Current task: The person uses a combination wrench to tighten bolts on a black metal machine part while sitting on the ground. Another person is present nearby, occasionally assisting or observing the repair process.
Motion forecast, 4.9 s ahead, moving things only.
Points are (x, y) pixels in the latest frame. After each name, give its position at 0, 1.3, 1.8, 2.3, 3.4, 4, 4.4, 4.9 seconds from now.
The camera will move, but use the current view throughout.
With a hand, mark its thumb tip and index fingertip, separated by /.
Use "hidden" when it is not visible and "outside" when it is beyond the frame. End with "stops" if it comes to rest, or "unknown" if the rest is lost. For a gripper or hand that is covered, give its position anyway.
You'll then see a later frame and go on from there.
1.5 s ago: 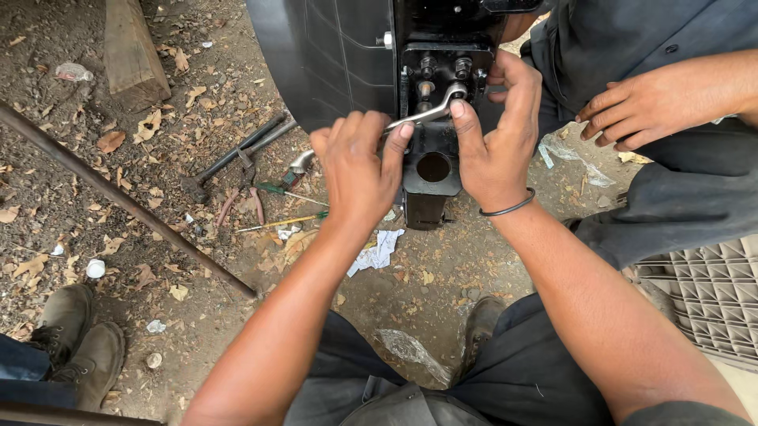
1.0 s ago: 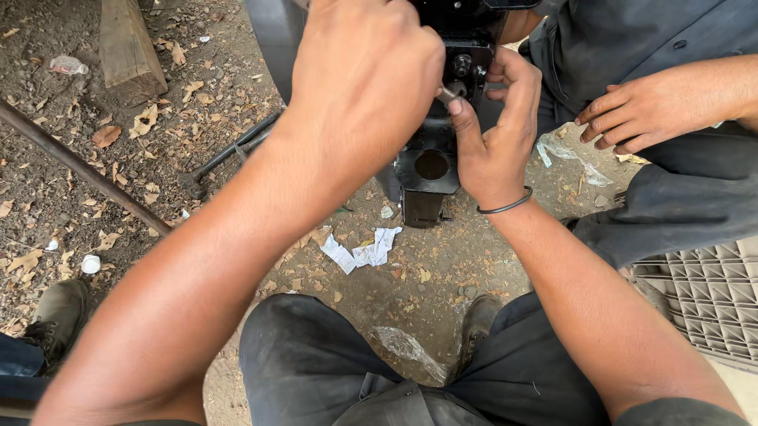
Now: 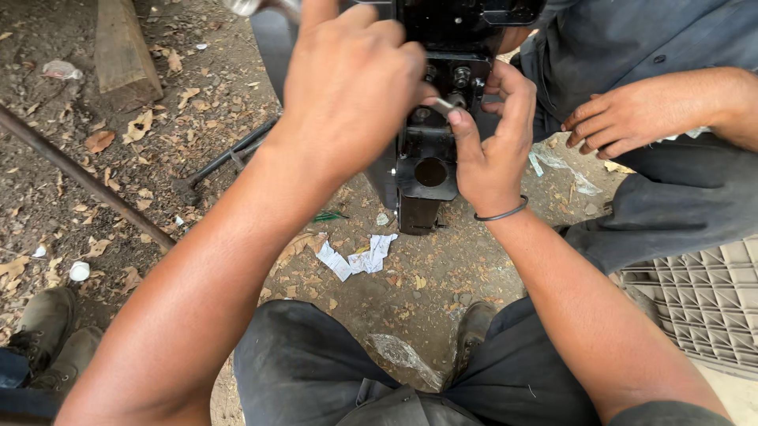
silver offset ring wrench: (353, 57) (372, 57) (366, 129) (382, 61) (351, 79) (376, 144) (346, 98) (377, 135)
left hand: (430, 98)/(402, 77) (423, 88)/(408, 68) (418, 118)/(385, 128) (429, 87)/(413, 78) (409, 94)/(402, 97) (415, 136)/(389, 142) (416, 118)/(380, 109) (416, 126)/(383, 137)

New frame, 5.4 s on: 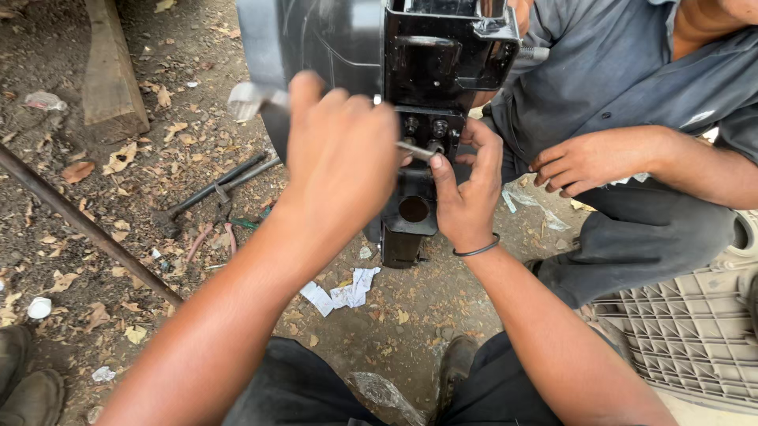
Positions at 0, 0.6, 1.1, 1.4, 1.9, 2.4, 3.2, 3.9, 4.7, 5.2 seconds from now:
silver offset ring wrench: (341, 125) (375, 190) (342, 118) (380, 192) (338, 125) (351, 175) (359, 186) (374, 118) (338, 153) (370, 182)
left hand: (402, 148)/(381, 139) (401, 192)/(380, 203) (402, 146)/(372, 131) (393, 187)/(383, 198) (398, 144)/(367, 144) (393, 174)/(358, 178) (394, 181)/(362, 194) (395, 131)/(388, 116) (396, 166)/(356, 155) (395, 167)/(369, 176)

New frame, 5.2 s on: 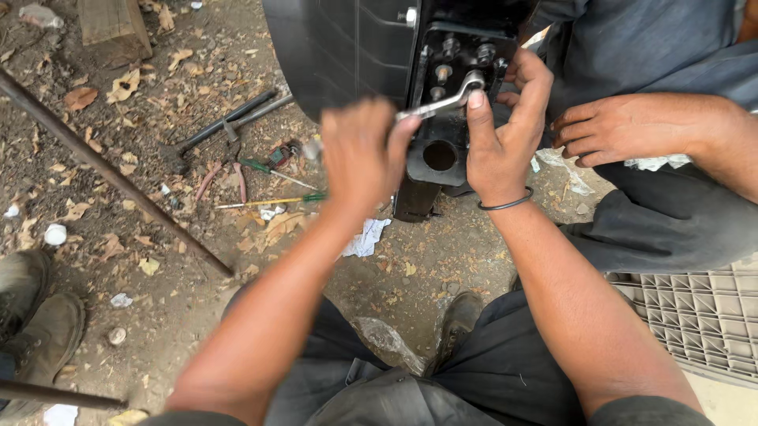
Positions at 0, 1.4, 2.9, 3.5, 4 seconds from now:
silver offset ring wrench: (394, 120) (397, 41) (400, 52) (370, 107) (371, 88)
left hand: (426, 102)/(394, 113) (430, 56)/(423, 46) (425, 66)/(405, 57) (418, 114)/(378, 112) (420, 90)/(388, 85)

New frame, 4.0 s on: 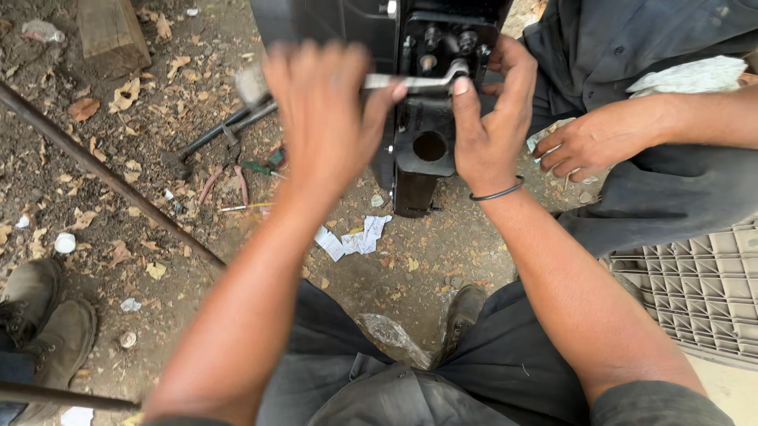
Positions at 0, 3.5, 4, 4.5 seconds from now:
silver offset ring wrench: (355, 82) hidden (385, 122) (419, 34)

